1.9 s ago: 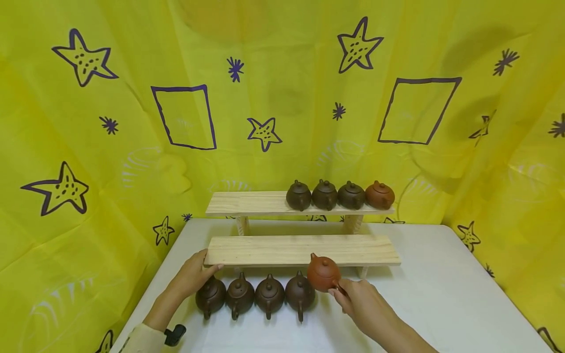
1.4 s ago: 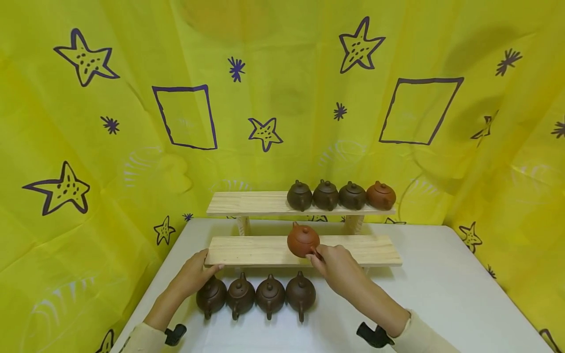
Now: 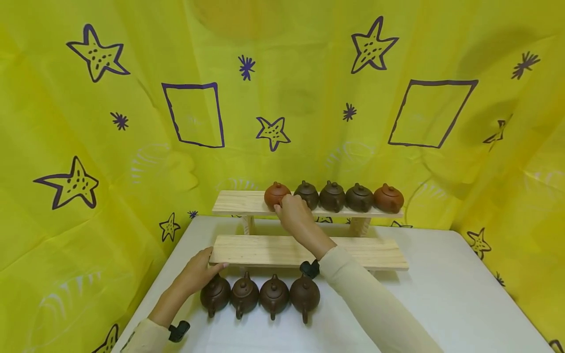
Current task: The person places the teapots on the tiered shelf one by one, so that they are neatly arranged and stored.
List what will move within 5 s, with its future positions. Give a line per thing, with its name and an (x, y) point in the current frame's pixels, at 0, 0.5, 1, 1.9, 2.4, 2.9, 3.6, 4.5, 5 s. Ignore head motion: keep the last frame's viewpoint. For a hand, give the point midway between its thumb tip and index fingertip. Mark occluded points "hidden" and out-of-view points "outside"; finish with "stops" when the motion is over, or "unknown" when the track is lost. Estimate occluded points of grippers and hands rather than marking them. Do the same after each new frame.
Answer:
dark brown clay teapot: (305, 295) (305, 295) (305, 295) (305, 295) (305, 295) (306, 296) (305, 296) (332, 294) (372, 255)
right hand: (281, 211) (281, 209) (281, 209) (301, 240) (309, 307) (322, 323) (316, 322) (349, 321) (386, 283)

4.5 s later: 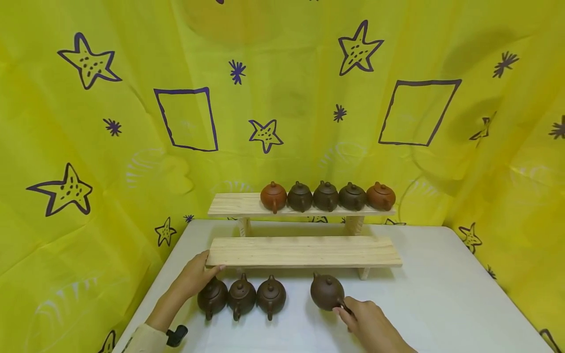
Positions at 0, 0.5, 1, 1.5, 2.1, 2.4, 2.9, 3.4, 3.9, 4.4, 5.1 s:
dark brown clay teapot: (327, 292) (365, 252) (380, 245) stops
right hand: (344, 318) (379, 279) (392, 266) (394, 264) (394, 265) (395, 267) (389, 287) (336, 305) (276, 336) (282, 325) (286, 318)

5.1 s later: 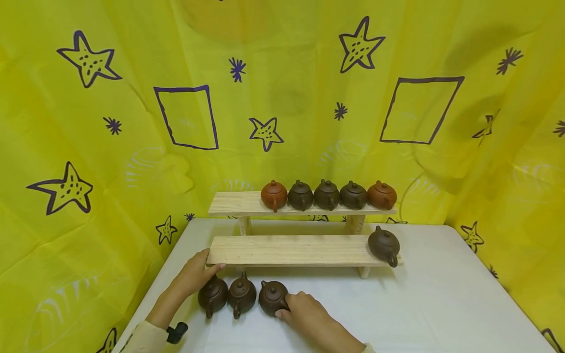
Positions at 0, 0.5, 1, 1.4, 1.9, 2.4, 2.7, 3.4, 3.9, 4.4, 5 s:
dark brown clay teapot: (274, 297) (274, 298) (283, 299) (292, 291) (315, 262) (341, 245) (349, 244) stops
right hand: (286, 316) (288, 315) (295, 318) (307, 312) (330, 283) (353, 264) (359, 262) (362, 262) (362, 262) (363, 274) (311, 311)

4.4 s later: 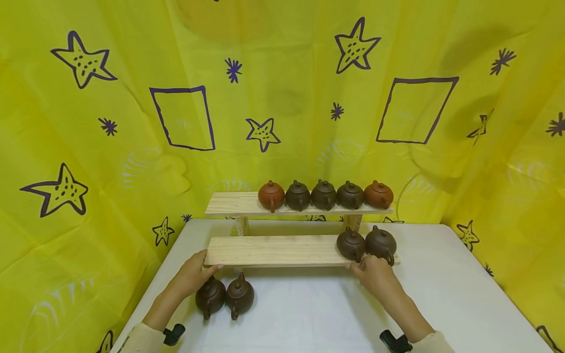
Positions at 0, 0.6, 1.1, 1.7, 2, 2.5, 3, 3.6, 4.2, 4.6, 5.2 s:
dark brown clay teapot: (239, 295) (239, 295) (239, 295) (240, 294) (240, 296) (242, 297) (241, 297) (254, 301) (270, 297) (285, 270) (314, 245)
right hand: (360, 274) (309, 311) (252, 336) (242, 328) (256, 322) (255, 314) (255, 311) (268, 316) (285, 314) (298, 291) (323, 264)

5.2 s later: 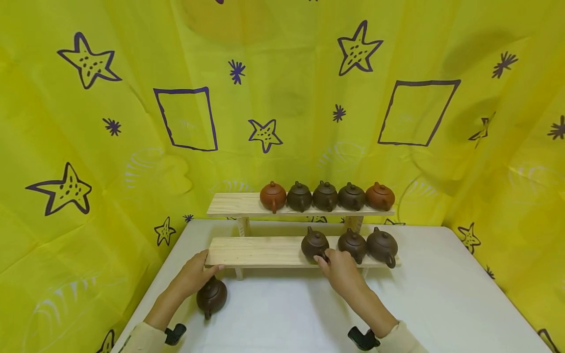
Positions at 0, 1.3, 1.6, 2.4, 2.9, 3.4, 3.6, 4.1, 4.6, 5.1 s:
right hand: (324, 264) (331, 260) (331, 261) (317, 294) (252, 319) (219, 327) (219, 324) (224, 314) (230, 311) (231, 312)

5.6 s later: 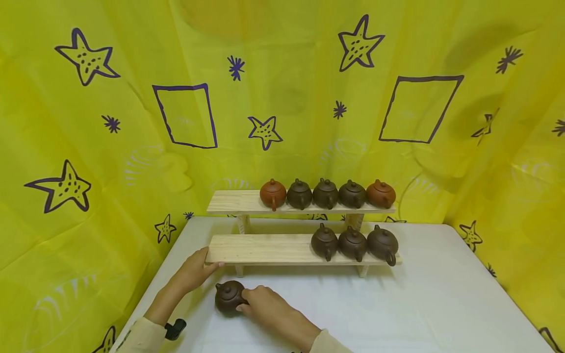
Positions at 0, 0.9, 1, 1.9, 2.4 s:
dark brown clay teapot: (230, 297) (271, 246) (277, 244) (294, 242) (296, 242)
right hand: (246, 313) (282, 264) (287, 261) (298, 257) (298, 259)

